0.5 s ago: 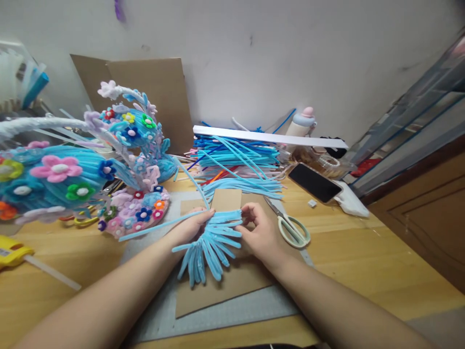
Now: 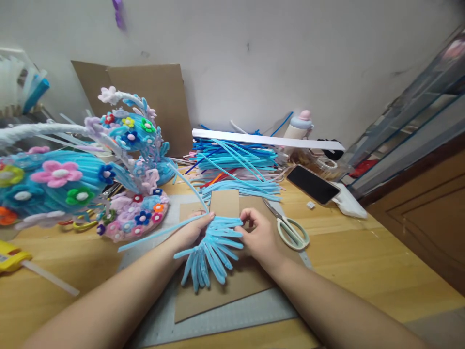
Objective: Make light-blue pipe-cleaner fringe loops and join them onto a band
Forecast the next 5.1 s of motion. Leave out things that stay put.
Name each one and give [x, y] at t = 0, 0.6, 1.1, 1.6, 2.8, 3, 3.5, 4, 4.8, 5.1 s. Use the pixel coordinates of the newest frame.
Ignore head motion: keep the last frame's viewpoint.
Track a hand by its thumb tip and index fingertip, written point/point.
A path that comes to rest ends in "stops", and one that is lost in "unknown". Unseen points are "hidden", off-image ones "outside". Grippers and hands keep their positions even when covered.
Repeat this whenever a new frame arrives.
light-blue pipe-cleaner loop fringe: [213, 245] [207, 258] [207, 258] [230, 221] [228, 236] [228, 242] [232, 252] [228, 246] [232, 234] [236, 246]
small cardboard template: [225, 206] [238, 213] [247, 206] stops
left hand: [219, 215]/[220, 224] [225, 225]/[223, 236] [226, 230]/[227, 232] [204, 200]/[201, 188] [227, 233]/[223, 231] [230, 233]/[226, 231] [232, 239]/[229, 238] [229, 234]/[226, 230] [196, 198]/[192, 197] [230, 233]/[233, 229]
right hand: [239, 227]/[240, 222] [247, 206]/[247, 210] [235, 227]/[232, 221] [235, 221]/[231, 219] [232, 232]/[230, 223] [233, 230]/[230, 229] [233, 235]/[233, 235] [236, 229]/[236, 226] [238, 220]/[237, 221] [235, 227]/[234, 226]

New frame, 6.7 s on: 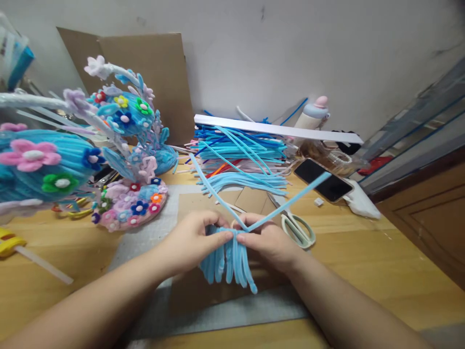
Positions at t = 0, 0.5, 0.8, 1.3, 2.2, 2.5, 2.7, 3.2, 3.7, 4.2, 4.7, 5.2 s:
light-blue pipe-cleaner loop fringe: [227, 254] [232, 258] [232, 260] [227, 254] [225, 260] [227, 267] [225, 264] [226, 257] [230, 254] [229, 258] [228, 257] [227, 263]
left hand: [234, 234]/[234, 236] [236, 238]/[235, 242] [238, 238]/[238, 238] [234, 233]/[233, 235] [236, 237]/[232, 242] [238, 240]/[236, 248] [236, 239]/[231, 246] [234, 235]/[229, 244] [232, 235]/[236, 235] [229, 234]/[225, 243] [233, 236]/[227, 243] [235, 239]/[235, 242]
right hand: [235, 238]/[236, 234] [238, 236]/[236, 234] [234, 240]/[234, 240] [238, 229]/[237, 228] [236, 239]/[236, 235] [237, 243]/[238, 232] [234, 240]/[236, 230] [233, 239]/[236, 230] [237, 234]/[234, 230] [232, 239]/[235, 238] [235, 239]/[235, 234] [233, 242]/[234, 242]

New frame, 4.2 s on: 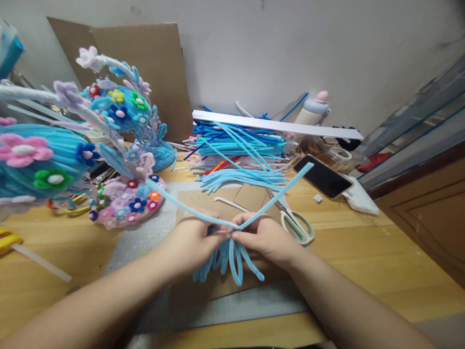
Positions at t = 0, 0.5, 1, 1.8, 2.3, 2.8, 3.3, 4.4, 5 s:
light-blue pipe-cleaner loop fringe: [227, 254] [226, 253] [226, 260] [223, 254] [222, 252] [220, 257] [215, 253] [219, 250] [219, 254]
left hand: [228, 231]/[224, 239] [231, 232]/[226, 239] [233, 236]/[233, 238] [232, 233]/[235, 232] [229, 232]/[234, 233] [231, 231]/[231, 233] [232, 232]/[231, 231] [232, 231]/[229, 235] [232, 234]/[228, 237]
right hand: [230, 236]/[233, 234] [234, 236]/[234, 231] [232, 239]/[233, 238] [235, 222]/[236, 223] [234, 230]/[235, 228] [231, 231]/[233, 230] [232, 228]/[233, 228] stops

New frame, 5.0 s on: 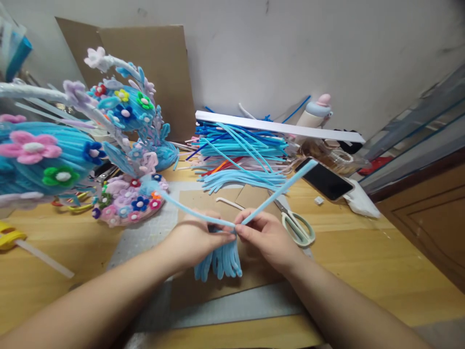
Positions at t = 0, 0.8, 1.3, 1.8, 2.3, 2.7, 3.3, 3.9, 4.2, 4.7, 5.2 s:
light-blue pipe-cleaner loop fringe: [221, 254] [218, 273] [224, 239] [220, 247] [221, 257] [224, 258] [219, 250] [228, 226] [219, 249] [224, 235] [216, 229]
left hand: [235, 234]/[230, 237] [239, 246]/[237, 250] [232, 234]/[231, 238] [228, 226]/[228, 230] [234, 231]/[231, 232] [236, 234]/[233, 234] [234, 227]/[230, 230] [223, 220]/[221, 228] [235, 236]/[231, 238] [231, 233]/[230, 239] [222, 219]/[224, 223]
right hand: [236, 227]/[236, 225] [241, 244]/[229, 233] [239, 233]/[247, 253] [263, 234]/[256, 239] [233, 238]/[232, 238] [234, 239]/[234, 240] [239, 234]/[233, 235] [245, 215]/[239, 222] [247, 232]/[241, 229] [240, 233]/[236, 232] [240, 280]/[226, 280]

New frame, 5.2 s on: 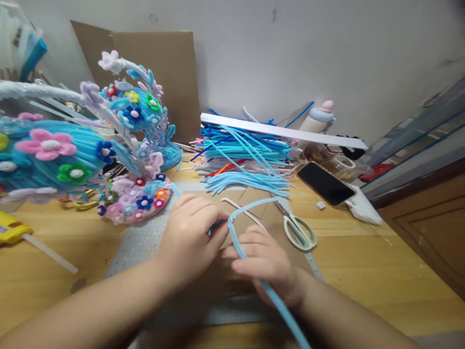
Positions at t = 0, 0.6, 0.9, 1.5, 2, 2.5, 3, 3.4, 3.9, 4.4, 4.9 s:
light-blue pipe-cleaner loop fringe: [222, 229] [238, 227] [238, 229] [237, 236] [226, 245] [228, 245] [227, 266] [235, 224] [240, 231] [234, 224] [240, 226]
left hand: [227, 219]/[229, 223] [236, 233]/[235, 235] [235, 230]/[234, 236] [237, 234]/[234, 237] [236, 233]/[233, 239] [236, 237]/[232, 237] [243, 251]/[236, 255] [231, 226]/[229, 231] [239, 235]/[234, 238] [233, 226]/[228, 231] [240, 232]/[232, 237]
right hand: [244, 279]/[232, 278] [239, 231]/[239, 230] [237, 232]/[241, 231] [238, 237]/[238, 237] [239, 235]/[235, 234] [245, 239]/[237, 239] [251, 239]/[242, 241] [239, 227]/[235, 229] [244, 228]/[243, 229] [247, 224]/[248, 233] [238, 226]/[242, 233]

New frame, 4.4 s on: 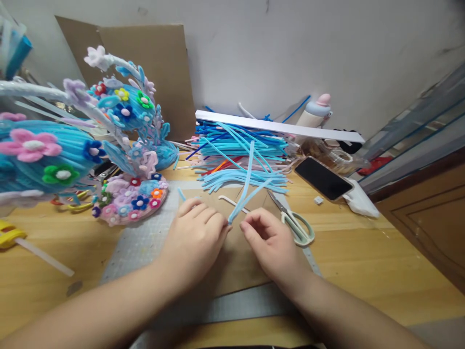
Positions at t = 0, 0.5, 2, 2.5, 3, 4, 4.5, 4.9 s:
light-blue pipe-cleaner loop fringe: [229, 223] [235, 224] [232, 229] [233, 233] [221, 255] [220, 229] [219, 224] [221, 218]
left hand: [228, 224]/[223, 230] [234, 231]/[227, 236] [227, 232]/[225, 235] [233, 234]/[228, 238] [233, 230]/[230, 239] [221, 205]/[216, 211] [219, 200]/[215, 206] [219, 204]/[208, 207]
right hand: [242, 222]/[243, 231] [233, 224]/[237, 231] [230, 235]/[231, 225] [234, 235]/[235, 230] [234, 238]/[234, 230] [243, 214]/[241, 204] [238, 216]/[238, 217] [243, 211]/[251, 206]

